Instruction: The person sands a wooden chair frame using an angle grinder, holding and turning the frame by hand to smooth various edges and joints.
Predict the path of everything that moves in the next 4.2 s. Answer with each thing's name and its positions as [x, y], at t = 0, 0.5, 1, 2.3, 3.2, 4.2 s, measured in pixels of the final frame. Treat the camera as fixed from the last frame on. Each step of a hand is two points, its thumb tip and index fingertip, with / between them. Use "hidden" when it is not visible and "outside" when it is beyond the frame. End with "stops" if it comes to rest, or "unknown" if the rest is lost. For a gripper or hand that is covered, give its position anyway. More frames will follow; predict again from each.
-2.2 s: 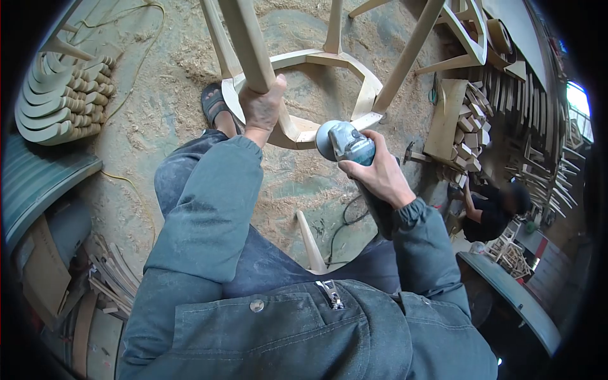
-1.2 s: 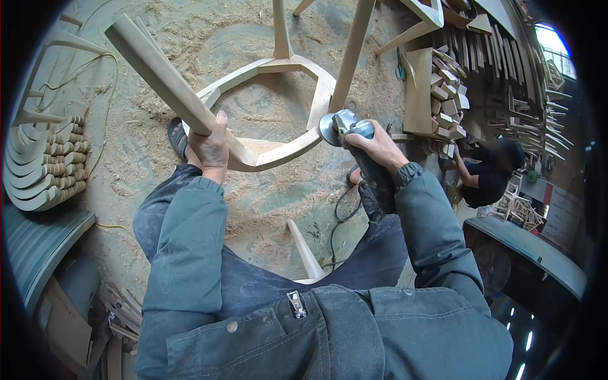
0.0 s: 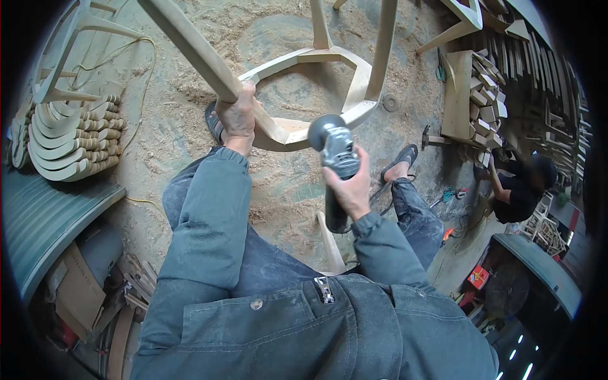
pale wooden chair frame: [296, 90] [289, 89] [290, 89] [301, 76] [281, 60] [312, 64]
teal angle grinder: [338, 169] [328, 174] [335, 173] [393, 201] [420, 208] [416, 208]
left hand: [251, 82]/[246, 82] [246, 73]/[243, 74] [247, 71]/[240, 73] [229, 51]/[215, 54] [215, 47]/[221, 55] [329, 43]/[300, 42]
right hand: [325, 170]/[353, 146] [312, 184]/[340, 148] [316, 180]/[347, 146] [403, 186]/[396, 172] [444, 192]/[422, 182] [445, 188]/[418, 183]

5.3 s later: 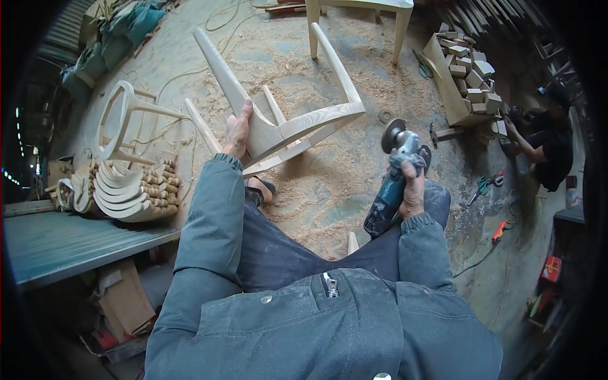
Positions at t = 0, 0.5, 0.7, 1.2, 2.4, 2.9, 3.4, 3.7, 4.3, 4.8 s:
pale wooden chair frame: [283, 122] [263, 122] [258, 123] [258, 125] [259, 134] [264, 136] [261, 138] [253, 136] [271, 146] [263, 149]
teal angle grinder: [394, 180] [316, 163] [295, 155] [304, 152] [322, 143] [350, 137] [352, 147] [370, 154] [356, 170] [311, 176]
left hand: [248, 101]/[249, 111] [234, 105]/[239, 112] [233, 105]/[239, 112] [233, 104]/[237, 109] [214, 125]/[214, 127] [208, 129]/[207, 130] [204, 131]/[204, 133] [200, 126]/[206, 136] [220, 121]/[232, 126] [229, 133]/[239, 138]
right hand: [406, 162]/[397, 156] [296, 163]/[321, 131] [273, 159]/[297, 122] [283, 158]/[306, 124] [304, 132]/[321, 120] [342, 111]/[350, 116] [346, 124]/[351, 124] [379, 123]/[365, 136] [348, 146]/[353, 141] [293, 175]/[306, 147]

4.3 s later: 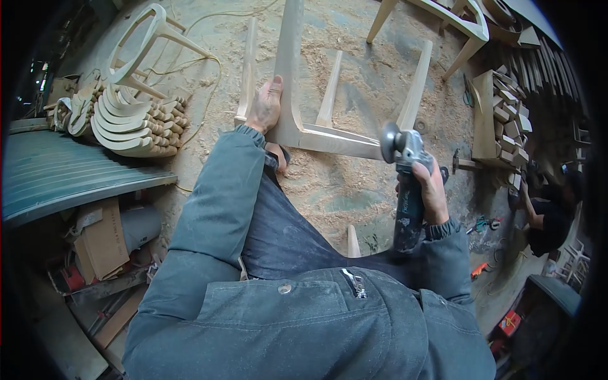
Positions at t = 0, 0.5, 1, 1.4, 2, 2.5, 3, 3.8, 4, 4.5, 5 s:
pale wooden chair frame: [323, 123] [317, 125] [311, 129] [311, 139] [311, 135] [328, 139] [325, 139] [331, 141] [333, 141] [324, 132] [330, 131]
teal angle grinder: [409, 185] [372, 178] [356, 179] [395, 206] [373, 188] [377, 205] [419, 219] [370, 203] [364, 202] [401, 198] [349, 187]
left hand: [277, 76]/[283, 86] [286, 94]/[288, 101] [286, 100]/[287, 108] [272, 98]/[273, 104] [287, 104]/[280, 105] [271, 109]/[268, 108] [264, 114]/[255, 108] [284, 113]/[274, 107] [285, 110]/[276, 106] [271, 101]/[265, 102] [280, 100]/[271, 99]
right hand: [416, 161]/[413, 154] [357, 172]/[370, 143] [335, 176]/[353, 149] [382, 187]/[393, 177] [355, 177]/[369, 158] [362, 197]/[377, 180] [421, 192]/[414, 198] [358, 195]/[371, 185] [353, 200]/[365, 181] [410, 169]/[402, 174] [329, 190]/[356, 160]

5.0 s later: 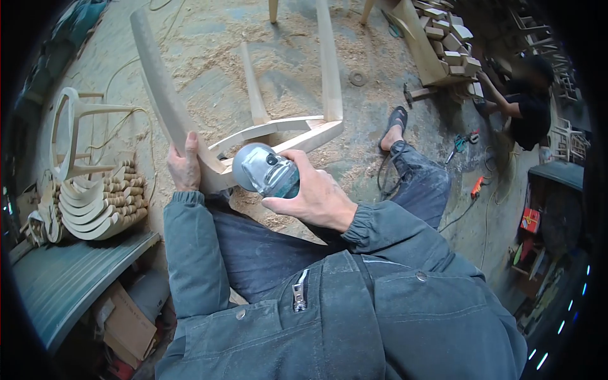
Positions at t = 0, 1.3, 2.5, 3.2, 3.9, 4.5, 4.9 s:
pale wooden chair frame: [257, 135] [231, 146] [253, 141] [255, 130] [227, 122] [206, 116] [237, 127]
teal angle grinder: [290, 188] [287, 178] [397, 166] [342, 180] [384, 167] [366, 172] [323, 156]
left hand: [193, 132]/[188, 133] [205, 134]/[198, 134] [186, 142]/[183, 141] [189, 119]/[183, 119] [158, 125]/[131, 144] [153, 132]/[167, 127] [185, 98]/[192, 100]
right hand: [270, 203]/[287, 156] [269, 192]/[277, 149] [379, 140]/[379, 147] [332, 177]/[331, 158] [405, 138]/[377, 150] [380, 139]/[360, 149] [308, 165]/[323, 124]

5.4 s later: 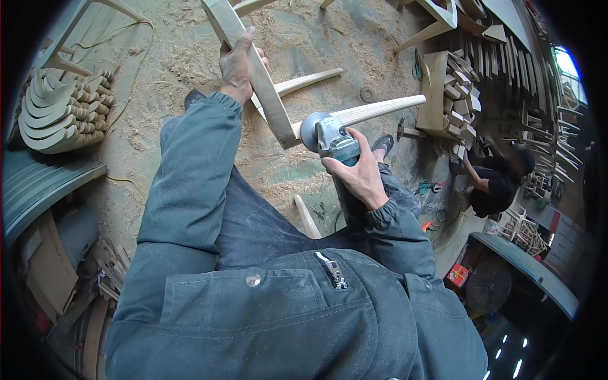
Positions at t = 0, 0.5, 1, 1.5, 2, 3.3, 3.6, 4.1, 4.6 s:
pale wooden chair frame: [280, 92] [279, 92] [282, 93] [279, 60] [290, 35] [329, 57] [346, 76] [318, 72] [311, 70]
teal angle grinder: [340, 160] [346, 155] [346, 151] [379, 186] [382, 183] [417, 187] [420, 197] [400, 188] [376, 155]
left hand: [254, 31]/[248, 35] [253, 30]/[248, 35] [254, 34]/[250, 38] [258, 37]/[255, 38] [270, 37]/[248, 26] [339, 53]/[327, 25] [341, 37]/[326, 29] [279, 41]/[253, 31] [283, 37]/[254, 27]
right hand: [326, 163]/[351, 130] [330, 157]/[359, 128] [328, 155]/[350, 125] [396, 167]/[388, 156] [406, 167]/[382, 164] [442, 185]/[419, 169] [447, 197]/[425, 178] [428, 179]/[402, 167] [379, 136]/[382, 124]

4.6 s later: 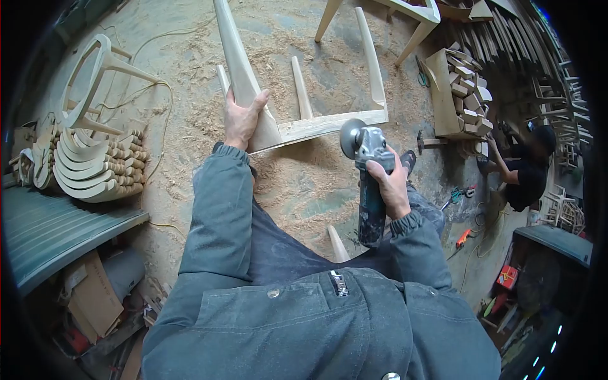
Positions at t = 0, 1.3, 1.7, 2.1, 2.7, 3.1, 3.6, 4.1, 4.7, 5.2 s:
pale wooden chair frame: [302, 114] [295, 116] [291, 119] [289, 112] [317, 111] [346, 121] [355, 129] [322, 130] [309, 127] [306, 126]
teal angle grinder: [372, 179] [381, 155] [356, 157] [395, 163] [419, 194] [433, 201] [429, 207] [389, 194] [331, 178] [327, 179]
left hand: [268, 93]/[246, 86] [246, 96]/[234, 93] [242, 99]/[231, 93] [220, 100]/[213, 97] [293, 132]/[289, 109] [336, 141]/[326, 125] [349, 132]/[328, 104] [257, 111]/[252, 113] [257, 112]/[250, 113] [246, 110]/[247, 113]
right hand: [368, 161]/[376, 147] [374, 132]/[379, 130] [340, 145]/[354, 131] [397, 138]/[397, 137] [439, 180]/[427, 174] [453, 189]/[437, 179] [457, 195]/[432, 189] [393, 175]/[389, 164] [309, 181]/[329, 150] [306, 180]/[326, 148]

